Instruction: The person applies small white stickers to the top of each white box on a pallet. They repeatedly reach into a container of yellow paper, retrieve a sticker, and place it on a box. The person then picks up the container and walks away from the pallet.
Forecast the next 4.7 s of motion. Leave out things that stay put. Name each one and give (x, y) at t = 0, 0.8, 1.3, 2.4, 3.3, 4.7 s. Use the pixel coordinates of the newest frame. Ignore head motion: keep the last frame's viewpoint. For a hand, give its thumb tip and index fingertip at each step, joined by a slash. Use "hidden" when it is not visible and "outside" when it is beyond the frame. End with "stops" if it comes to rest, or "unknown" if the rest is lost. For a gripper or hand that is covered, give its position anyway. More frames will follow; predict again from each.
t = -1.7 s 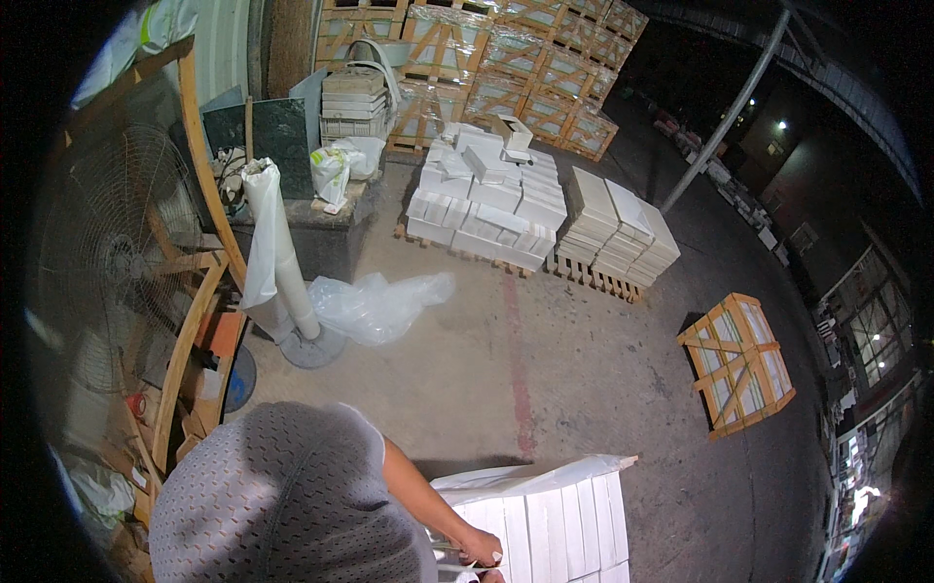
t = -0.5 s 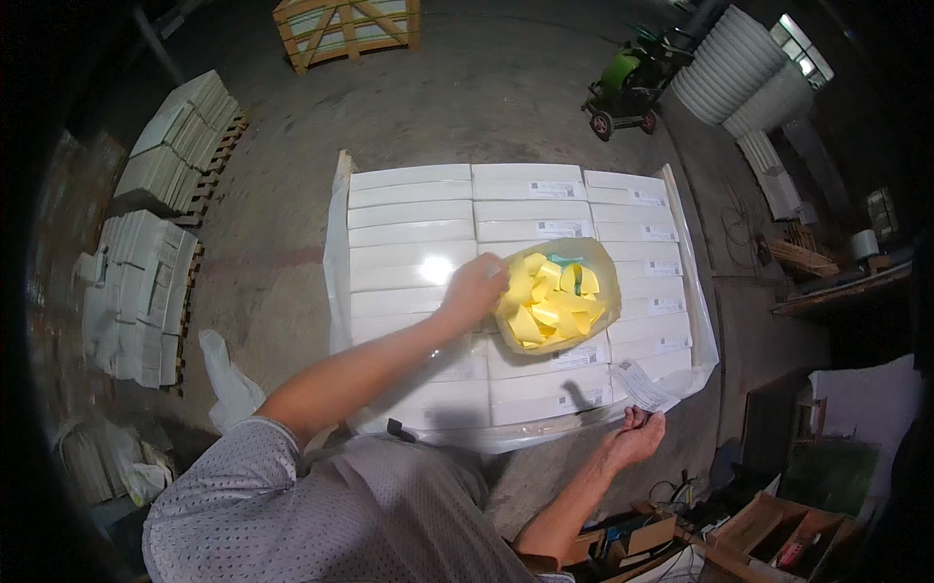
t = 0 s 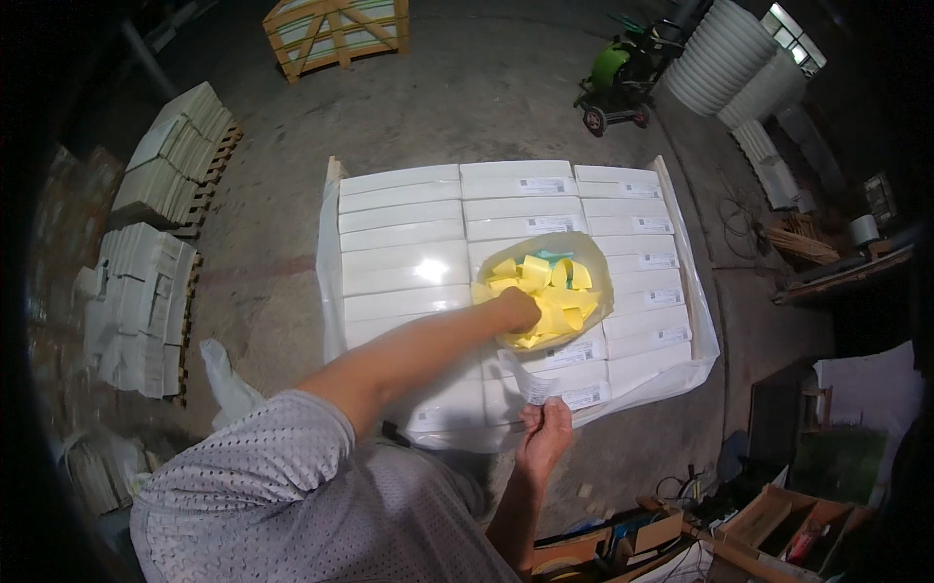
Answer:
white printed sticker: (528, 379) (432, 355) (437, 330) (438, 327) (425, 326) (430, 324)
stack of yellow-backed white stickers: (483, 296) hidden hidden (385, 374) hidden (332, 406)
left hand: (526, 319)/(522, 321) (409, 368)/(406, 374) (415, 338)/(415, 347) (417, 327)/(410, 334) (412, 337)/(404, 340) (342, 357)/(354, 383)
right hand: (553, 402)/(548, 398) (466, 353)/(463, 356) (467, 332)/(465, 333) (475, 328)/(477, 334) (454, 315)/(449, 316) (348, 378)/(353, 379)

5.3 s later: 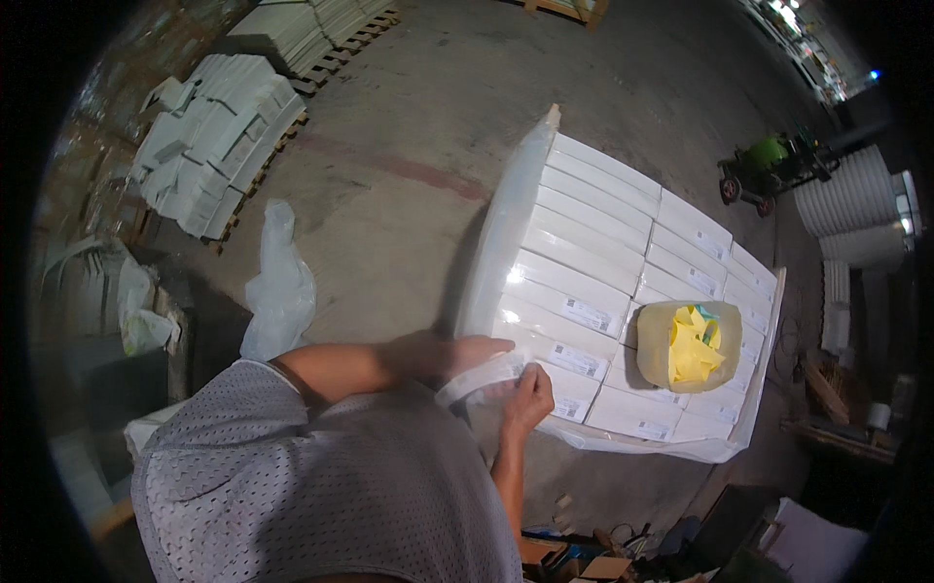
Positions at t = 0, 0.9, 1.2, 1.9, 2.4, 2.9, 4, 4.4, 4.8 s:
stack of yellow-backed white stickers: (480, 377) (432, 285) (418, 258) (442, 241) (469, 238) (496, 190) (527, 251) (537, 250) (573, 262)
yellow backing paper strip: hidden hidden hidden hidden hidden hidden (555, 278) (575, 300) (620, 320)
left hand: (511, 343)/(514, 371) (462, 275)/(467, 285) (449, 251)/(453, 261) (478, 242)/(475, 246) (511, 248)/(511, 245) (534, 197)/(530, 201) (589, 251)/(585, 257) (596, 271)/(588, 273) (619, 282)/(616, 282)
right hand: (533, 366)/(531, 365) (486, 290)/(476, 285) (469, 262)/(463, 262) (490, 246)/(484, 248) (520, 246)/(522, 252) (542, 211)/(537, 215) (589, 260)/(584, 263) (597, 274)/(597, 274) (613, 361)/(604, 359)

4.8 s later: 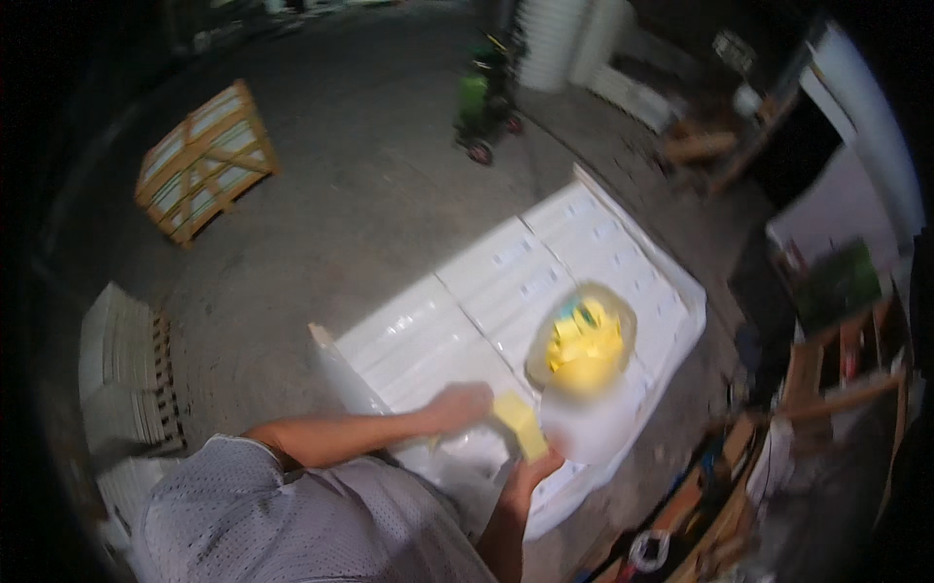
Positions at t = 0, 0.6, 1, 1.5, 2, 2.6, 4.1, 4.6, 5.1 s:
white printed sticker: (575, 431) (570, 478) (546, 445) (494, 428) (474, 406) (475, 403) (477, 380) (486, 374) (474, 379)
stack of yellow-backed white stickers: (450, 437) (503, 372) (530, 337) (423, 430) (409, 447) (402, 445) (422, 433) (410, 440) (396, 438)
yellow backing paper strip: (520, 424) (589, 343) (582, 368) hidden hidden hidden hidden hidden hidden
left hand: (488, 407)/(487, 406) (588, 328)/(586, 323) (566, 367)/(562, 365) (488, 408)/(473, 421) (457, 406)/(450, 424) (451, 417)/(447, 420) (457, 398)/(453, 404) (444, 408)/(441, 414) (427, 398)/(430, 407)
right hand: (551, 434)/(545, 439) (579, 464)/(570, 458) (551, 451)/(544, 452) (515, 423)/(518, 425) (491, 410)/(501, 407) (506, 403)/(508, 401) (508, 376)/(514, 381) (460, 396)/(459, 387) (518, 373)/(511, 367)

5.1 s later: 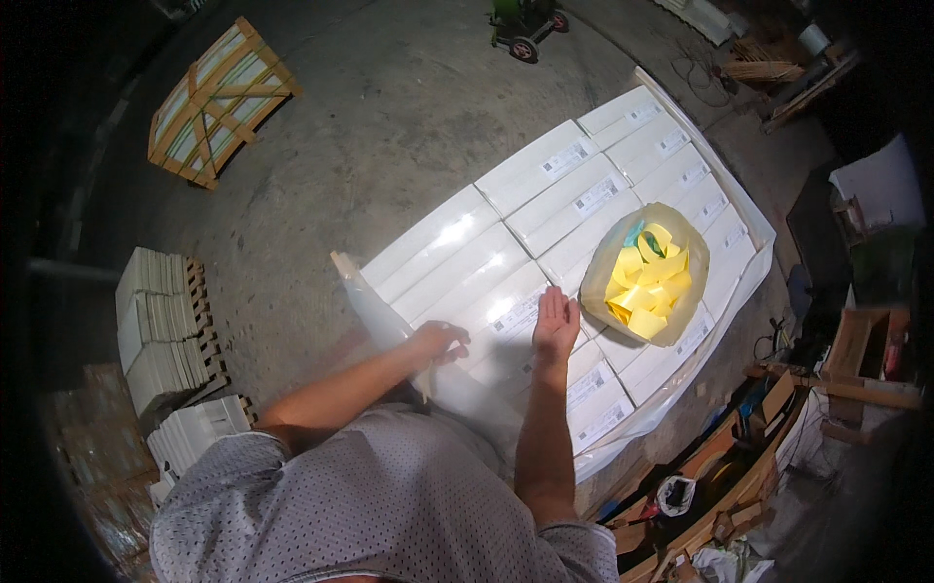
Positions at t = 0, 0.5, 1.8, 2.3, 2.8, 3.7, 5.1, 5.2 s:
stack of yellow-backed white stickers: (429, 377) (440, 369) (448, 357) (442, 363) (441, 364) (441, 365) (476, 353) (488, 349)
left hand: (463, 331)/(467, 341) (459, 313)/(474, 333) (468, 330)/(471, 334) (465, 333)/(464, 340) (463, 337)/(463, 344) (463, 340)/(461, 336) (513, 336)/(510, 337) (527, 334)/(523, 334)
right hand: (569, 302)/(561, 292) (480, 348)/(475, 341) (487, 341)/(477, 338) (479, 341)/(475, 340) (477, 342)/(477, 342) (473, 343)/(476, 341) (523, 344)/(516, 351) (551, 349)/(543, 351)

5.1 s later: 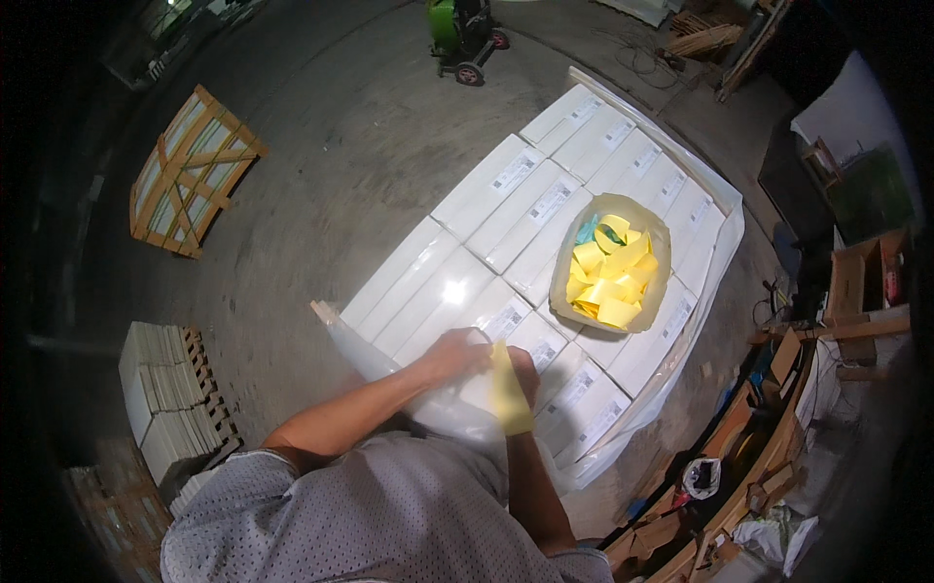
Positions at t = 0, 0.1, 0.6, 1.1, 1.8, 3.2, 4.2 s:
white printed sticker: hidden hidden (638, 376) (573, 395) (531, 359) (471, 327) (462, 298)
stack of yellow-backed white stickers: (455, 373) (465, 368) (562, 266) (561, 261) (473, 340) (417, 385) (412, 355)
yellow backing paper strip: (508, 389) (523, 378) (609, 259) (610, 279) hidden hidden hidden
left hand: (487, 351)/(486, 352) (499, 346)/(496, 348) (604, 240)/(603, 243) (598, 286)/(593, 284) (547, 297)/(526, 302) (452, 345)/(450, 350) (439, 315)/(429, 314)
right hand: (497, 357)/(493, 366) (527, 357)/(521, 361) (653, 395)/(655, 390) (580, 396)/(581, 389) (547, 362)/(549, 359) (485, 321)/(505, 306) (490, 281)/(494, 280)

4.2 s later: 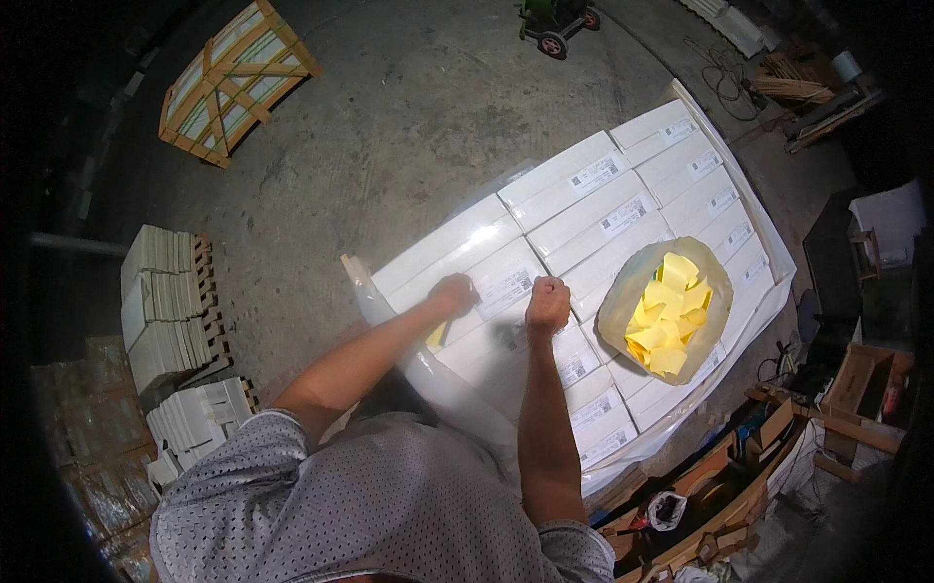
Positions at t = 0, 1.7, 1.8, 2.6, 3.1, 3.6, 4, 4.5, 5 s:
stack of yellow-backed white stickers: (438, 334) (431, 334) (430, 334) (438, 372) (437, 370) (441, 366) stops
left hand: (478, 299)/(466, 294) (473, 294)/(459, 291) (472, 293)/(459, 290) (463, 333)/(469, 351) (455, 339)/(461, 353) (456, 334)/(462, 344) (467, 340)/(472, 347) stops
right hand: (542, 281)/(544, 280) (523, 277)/(519, 268) (511, 289)/(507, 279) (464, 351)/(461, 360) (542, 283)/(541, 276) (515, 329)/(509, 336) (485, 350)/(478, 362) stops

